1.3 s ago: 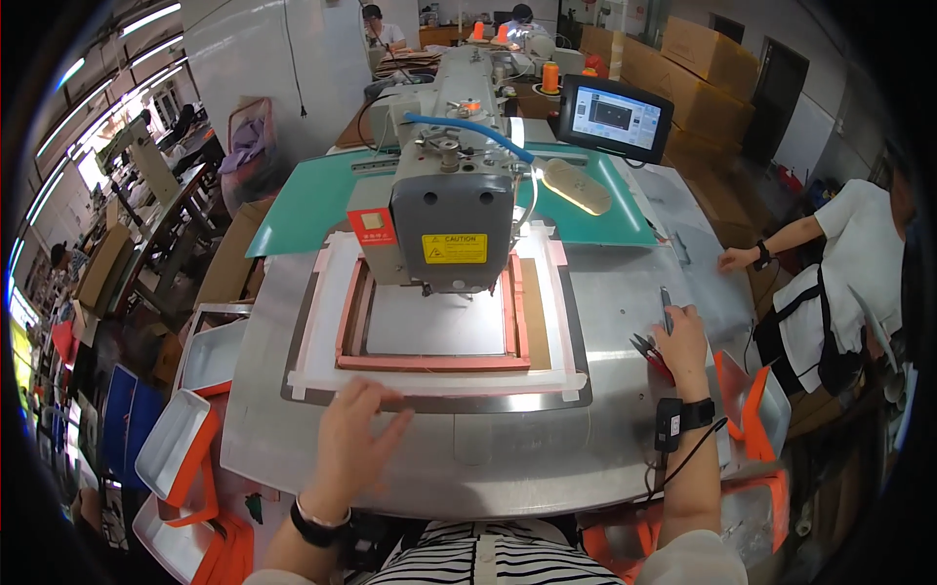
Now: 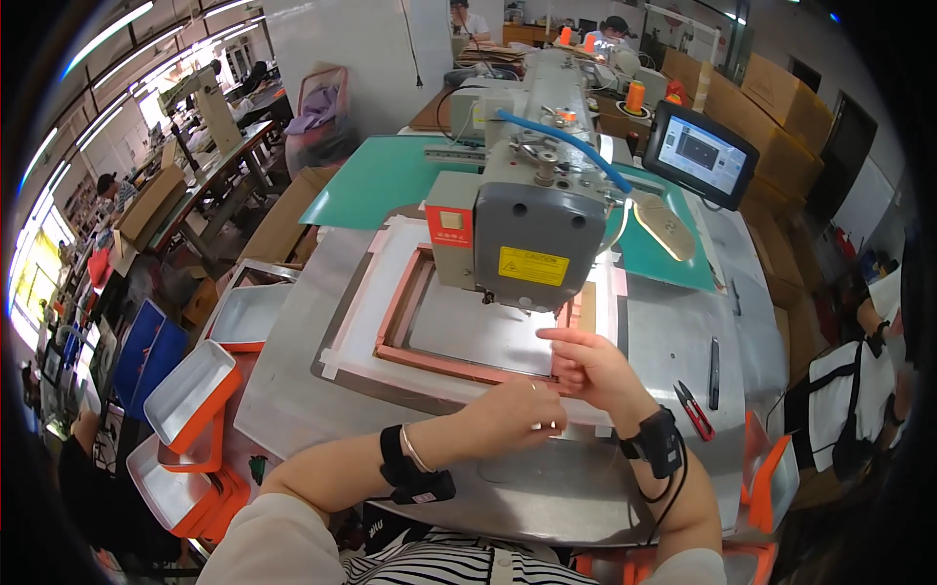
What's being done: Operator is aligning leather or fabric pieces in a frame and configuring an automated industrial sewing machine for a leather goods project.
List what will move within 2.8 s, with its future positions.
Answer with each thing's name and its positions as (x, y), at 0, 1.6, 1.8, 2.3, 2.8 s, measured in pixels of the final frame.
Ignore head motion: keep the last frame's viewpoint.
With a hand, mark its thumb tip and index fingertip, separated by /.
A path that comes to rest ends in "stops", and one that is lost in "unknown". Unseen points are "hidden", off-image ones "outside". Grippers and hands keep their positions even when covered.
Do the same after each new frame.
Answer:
red-handled thread snips: (694, 412) (694, 412) (694, 412) (694, 412) (672, 377)
thin orange thread: (556, 380) (527, 381) (533, 416) (511, 427) (500, 428)
left hand: (553, 423)/(548, 414) (499, 376)/(491, 376) (522, 423)/(518, 418) (493, 353)/(513, 355) (462, 370)/(474, 376)
right hand: (558, 344)/(545, 340) (546, 394)/(542, 399) (541, 378)/(534, 384) (542, 439)/(546, 427) (676, 390)/(680, 389)

